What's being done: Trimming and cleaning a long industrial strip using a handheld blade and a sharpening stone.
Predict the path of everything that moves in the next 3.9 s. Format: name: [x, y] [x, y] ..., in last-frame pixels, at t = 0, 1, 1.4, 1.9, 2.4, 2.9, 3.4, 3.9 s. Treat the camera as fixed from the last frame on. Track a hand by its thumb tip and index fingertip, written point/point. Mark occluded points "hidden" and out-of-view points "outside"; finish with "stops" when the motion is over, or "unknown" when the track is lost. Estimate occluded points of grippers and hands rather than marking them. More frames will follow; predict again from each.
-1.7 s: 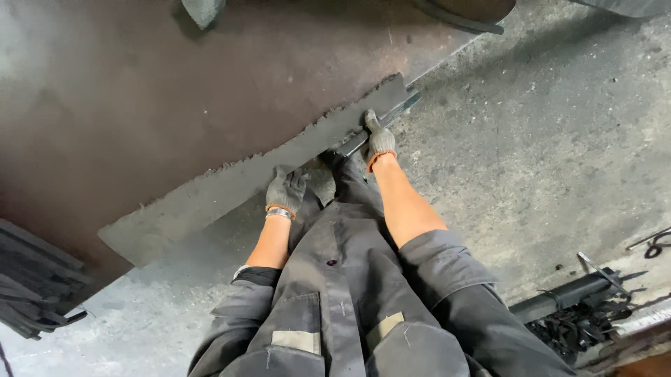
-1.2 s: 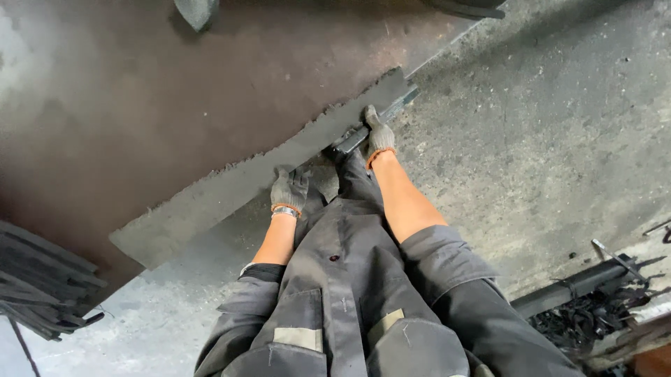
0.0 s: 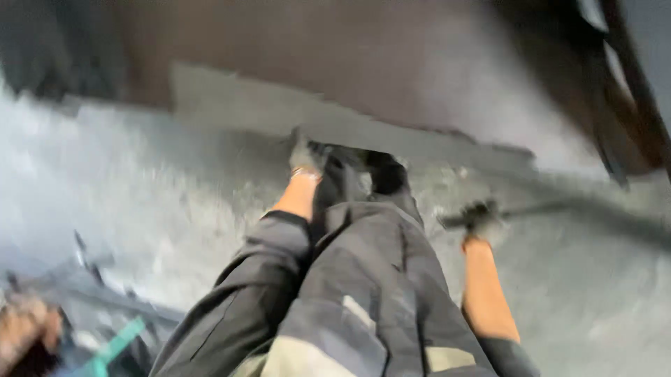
long grey rubber strip: [335, 124] [387, 115] [367, 125] [371, 128] [372, 138] [376, 120] [363, 112] [345, 105]
long flat steel blade: [503, 214] [451, 127] [458, 133] [449, 127] [449, 148] [447, 139] [462, 150] [485, 159]
left hand: [301, 133]/[312, 132] [340, 128]/[345, 138] [314, 129]/[322, 133] [315, 131]/[324, 140] [311, 139]/[315, 141] [340, 119]/[341, 124] [342, 122]/[344, 123] [378, 131]/[377, 132]
right hand: [498, 202]/[484, 201] [437, 144]/[440, 145] [440, 144]/[442, 146] [433, 139]/[435, 142] [435, 156]/[439, 161] [432, 153]/[435, 155] [445, 159]/[447, 162] [465, 169]/[463, 172]

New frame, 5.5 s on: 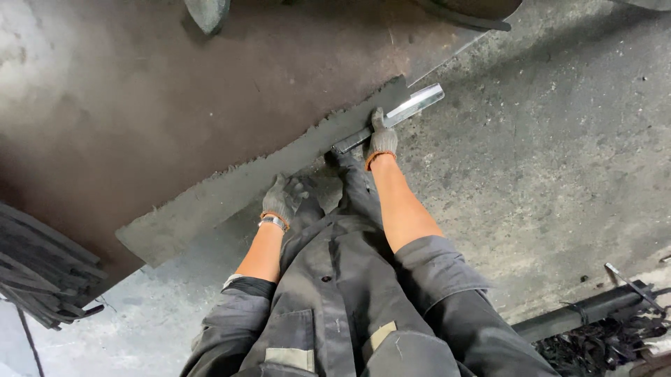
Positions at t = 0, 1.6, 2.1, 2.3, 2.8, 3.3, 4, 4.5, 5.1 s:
long grey rubber strip: [260, 176] [288, 136] [273, 148] [263, 149] [259, 151] [235, 152] [214, 149] [210, 168] [208, 170]
long flat steel blade: [391, 118] hidden [304, 143] [299, 132] [281, 147] [216, 206] [200, 218] stops
left hand: [278, 174]/[288, 175] [226, 189]/[240, 187] [226, 187]/[237, 186] [227, 188]/[238, 184] [222, 187]/[235, 186] [225, 184]/[233, 175] [226, 191]/[243, 178] [217, 198]/[228, 187] [221, 193]/[233, 186]

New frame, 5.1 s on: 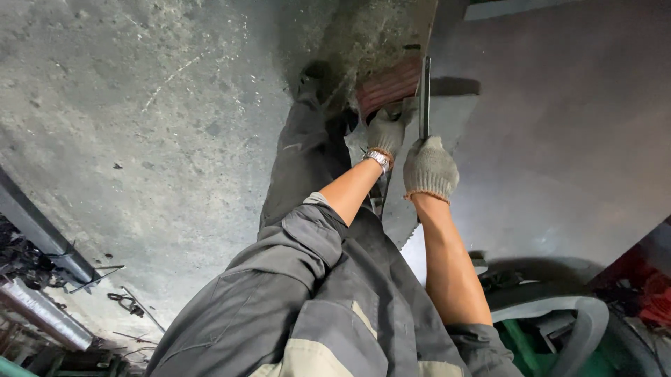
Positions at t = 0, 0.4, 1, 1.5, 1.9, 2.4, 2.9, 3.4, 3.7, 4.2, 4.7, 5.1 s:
long grey rubber strip: [449, 134] [447, 140] [406, 208] [436, 152] [437, 160] [459, 143] [450, 152] [444, 141] [444, 146] [443, 143] [441, 146] [439, 150]
long flat steel blade: [426, 110] [424, 115] [420, 107] [414, 141] [416, 164] [432, 144] [425, 155] [413, 145] [416, 160] [417, 143] [414, 167] [413, 186]
left hand: [411, 109]/[402, 113] [410, 103]/[407, 106] [405, 116]/[407, 120] [397, 109]/[397, 111] [395, 124]/[395, 120] [425, 122]/[422, 122] [407, 118]/[407, 124] [386, 113]/[391, 112] [377, 103]/[382, 117] [406, 139]/[394, 137] [395, 130]/[393, 126] [388, 128]/[388, 124]
right hand: [421, 139]/[430, 150] [421, 142]/[428, 153] [414, 144]/[422, 145] [411, 171]/[418, 174] [414, 188]/[420, 190] [425, 164]/[435, 165] [420, 182]/[428, 185] [414, 178]/[420, 178] [417, 187]/[422, 188] [410, 181]/[420, 180] [411, 200]/[420, 193] [410, 209]/[416, 206]

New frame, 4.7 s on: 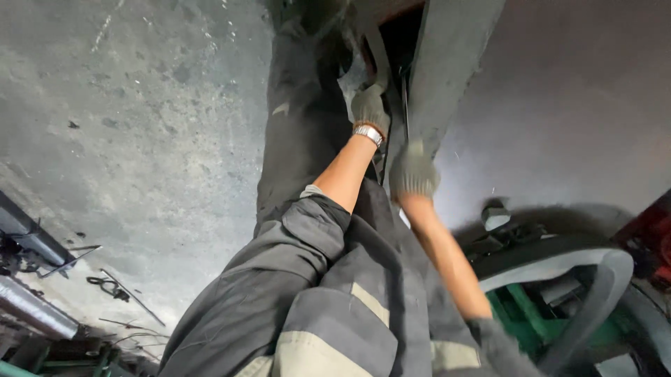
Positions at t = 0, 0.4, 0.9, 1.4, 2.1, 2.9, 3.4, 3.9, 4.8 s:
long grey rubber strip: [432, 99] [430, 104] [437, 93] [439, 91] [441, 88] [437, 97] [428, 102] [408, 80] [411, 93]
long flat steel blade: [406, 120] [405, 142] [407, 111] [413, 124] [419, 114] [410, 145] [402, 120] [392, 123] [394, 124]
left hand: [383, 83]/[381, 80] [376, 82]/[375, 77] [402, 105]/[398, 108] [393, 80]/[391, 75] [397, 82]/[394, 79] [383, 91]/[383, 90] [371, 83]/[372, 76] [379, 88]/[381, 86] [361, 77]/[373, 75]
right hand: [402, 157]/[412, 149] [402, 166]/[408, 163] [403, 141]/[411, 143] [409, 157]/[418, 154] [413, 150]/[423, 149] [409, 172]/[416, 177] [403, 158]/[407, 162] [390, 158]/[403, 151] [398, 152]/[406, 159]

